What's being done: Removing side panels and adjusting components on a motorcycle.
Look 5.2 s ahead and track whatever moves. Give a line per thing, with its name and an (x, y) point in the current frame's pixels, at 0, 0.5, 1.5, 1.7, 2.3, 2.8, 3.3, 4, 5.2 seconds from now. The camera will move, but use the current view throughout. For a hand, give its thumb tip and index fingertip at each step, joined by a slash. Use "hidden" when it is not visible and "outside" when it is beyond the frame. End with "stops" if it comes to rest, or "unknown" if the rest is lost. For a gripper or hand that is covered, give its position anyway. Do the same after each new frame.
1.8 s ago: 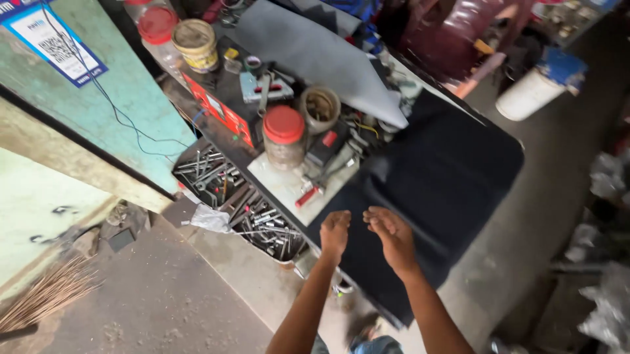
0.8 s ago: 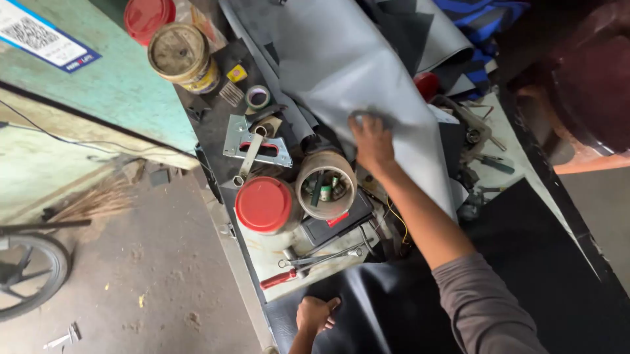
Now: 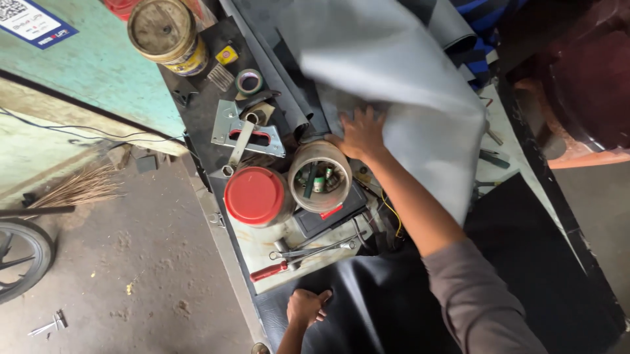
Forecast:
grey vinyl sheet: (399, 84) (422, 83) (444, 149) (444, 149) (444, 149) (439, 119) (446, 85) (433, 106) (431, 86)
T-handle screwdriver with yellow grip: hidden hidden hidden hidden hidden hidden hidden (438, 171) (484, 167)
left hand: (330, 292)/(323, 309) (330, 291)/(323, 308) (321, 296)/(320, 308) (327, 299)/(321, 315) (331, 301)/(327, 313) (409, 226)/(404, 226) (407, 188)/(403, 183) (417, 187)/(405, 187) (473, 210)/(466, 215)
right hand: (337, 132)/(345, 105) (443, 42)/(445, 31) (284, 280)/(280, 262) (340, 247)/(343, 236) (408, 335)/(411, 324) (455, 213)/(473, 189) (537, 120)/(545, 116) (483, 159)/(495, 144) (472, 159)/(482, 138)

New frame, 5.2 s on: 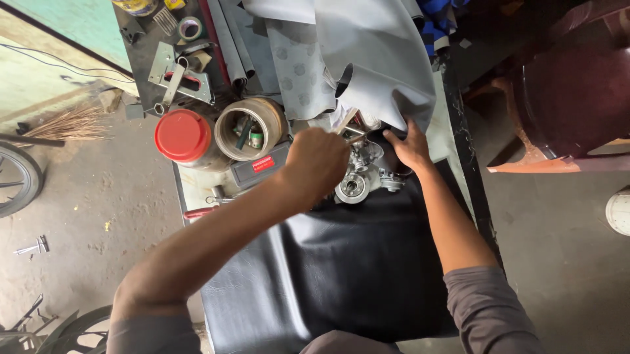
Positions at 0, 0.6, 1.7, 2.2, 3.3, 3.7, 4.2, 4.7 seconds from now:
T-handle screwdriver with yellow grip: (346, 124) (291, 231) outside outside outside outside outside outside
left hand: (332, 160)/(327, 165) (242, 293)/(232, 299) outside outside outside outside outside outside
right hand: (385, 132)/(401, 114) (397, 158)/(400, 144) outside outside outside outside outside outside

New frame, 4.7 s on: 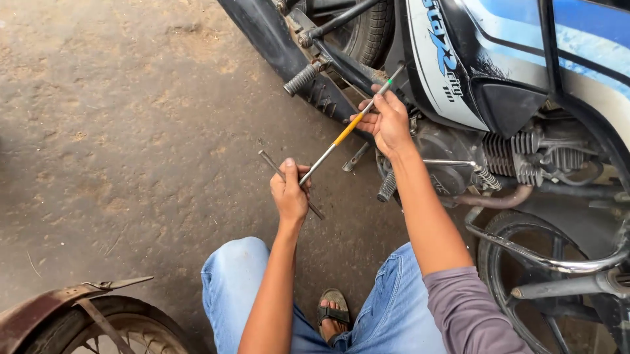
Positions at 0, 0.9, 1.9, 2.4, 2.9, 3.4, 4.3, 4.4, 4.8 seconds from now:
left hand: (287, 163)/(307, 174) (295, 163)/(312, 173) (297, 165)/(312, 177) (306, 167)/(325, 172) (302, 166)/(325, 194) (294, 158)/(315, 191) (281, 173)/(293, 186) (281, 175)/(296, 175) (334, 252)/(364, 249)
right hand: (379, 96)/(371, 89) (383, 96)/(375, 88) (380, 96)/(371, 88) (383, 95)/(372, 86) (384, 96)/(374, 90) (384, 94)/(375, 89) (371, 105)/(361, 104) (358, 121)/(345, 118) (351, 127)/(341, 131)

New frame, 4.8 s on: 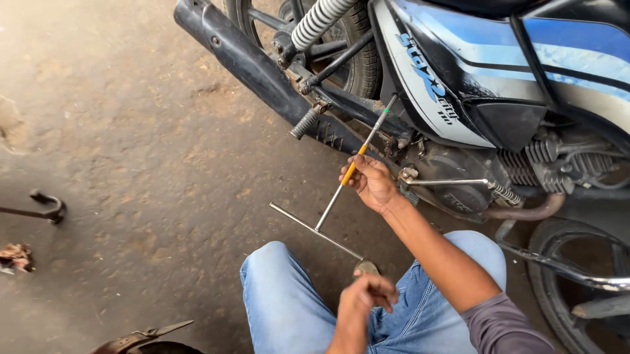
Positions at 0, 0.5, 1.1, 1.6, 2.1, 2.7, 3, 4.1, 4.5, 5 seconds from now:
T-handle screwdriver with yellow grip: (352, 167) (358, 165) (355, 156) (355, 158) (354, 160) (344, 165) (336, 169) (343, 171) stops
left hand: (348, 283)/(380, 277) (345, 201)/(331, 190) (331, 194)/(324, 194) (345, 185)/(335, 184) (349, 186)/(347, 174) (345, 179)/(340, 181) (346, 176)/(345, 177) (352, 180)/(341, 177) stops
right hand: (359, 156)/(351, 161) (352, 154)/(355, 164) (359, 153)/(350, 150) (361, 152)/(354, 151) (363, 149)/(355, 149) (360, 146)/(353, 147) (347, 145)/(347, 148) (349, 142)/(353, 148) (367, 150)/(357, 148) (355, 142)/(356, 154)

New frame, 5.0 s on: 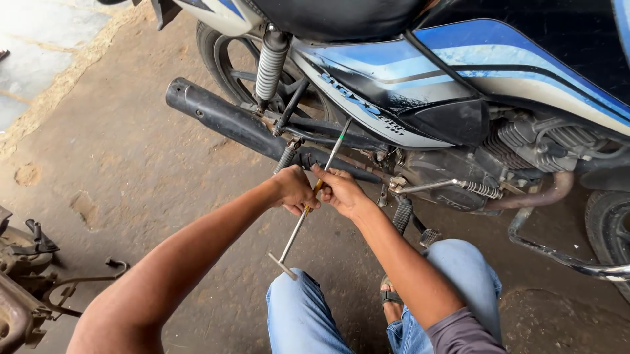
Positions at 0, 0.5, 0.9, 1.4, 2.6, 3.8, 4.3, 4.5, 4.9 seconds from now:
T-handle screwdriver with yellow grip: (313, 195) (307, 195) (303, 194) (299, 192) (302, 189) (288, 188) (285, 173) (284, 180) (307, 200)
small screw: hidden hidden hidden hidden hidden hidden hidden (331, 118) (316, 179)
left hand: (320, 205)/(312, 200) (315, 203)/(311, 202) (306, 197)/(310, 200) (309, 193)/(308, 199) (312, 184)/(311, 193) (301, 184)/(300, 189) (290, 171)/(297, 175) (291, 176)/(295, 183) (311, 203)/(312, 200)
right hand: (316, 167)/(323, 177) (311, 168)/(319, 172) (312, 169)/(310, 172) (308, 170)/(309, 175) (307, 161)/(308, 168) (308, 160)/(299, 159) (335, 120)/(325, 119) (339, 113)/(329, 113) (320, 157)/(308, 163)

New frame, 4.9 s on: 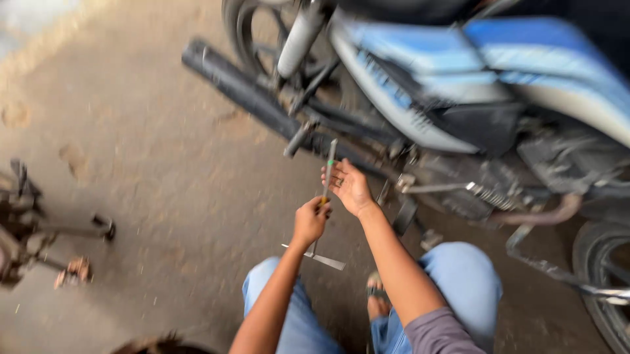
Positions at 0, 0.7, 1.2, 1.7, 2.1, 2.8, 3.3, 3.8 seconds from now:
T-handle screwdriver with yellow grip: (324, 202) (315, 270) (326, 267) stops
blue, white and black motorcycle side panel: (428, 88) (428, 88) (428, 88) (444, 97) (444, 100) (426, 102) (420, 102) (412, 140)
left hand: (327, 205)/(328, 202) (325, 266)/(325, 264) (364, 137)/(363, 145) (573, 96)/(566, 77) (575, 96)/(550, 81) (561, 84)/(517, 76) (372, 64)/(337, 62) (343, 105)/(344, 98)
right hand: (348, 159)/(333, 164) (357, 256)/(355, 258) (490, 185)/(489, 184) (569, 125)/(555, 132) (563, 125)/(546, 134) (524, 123)/(521, 127) (518, 113)/(515, 122) (522, 168)/(526, 167)

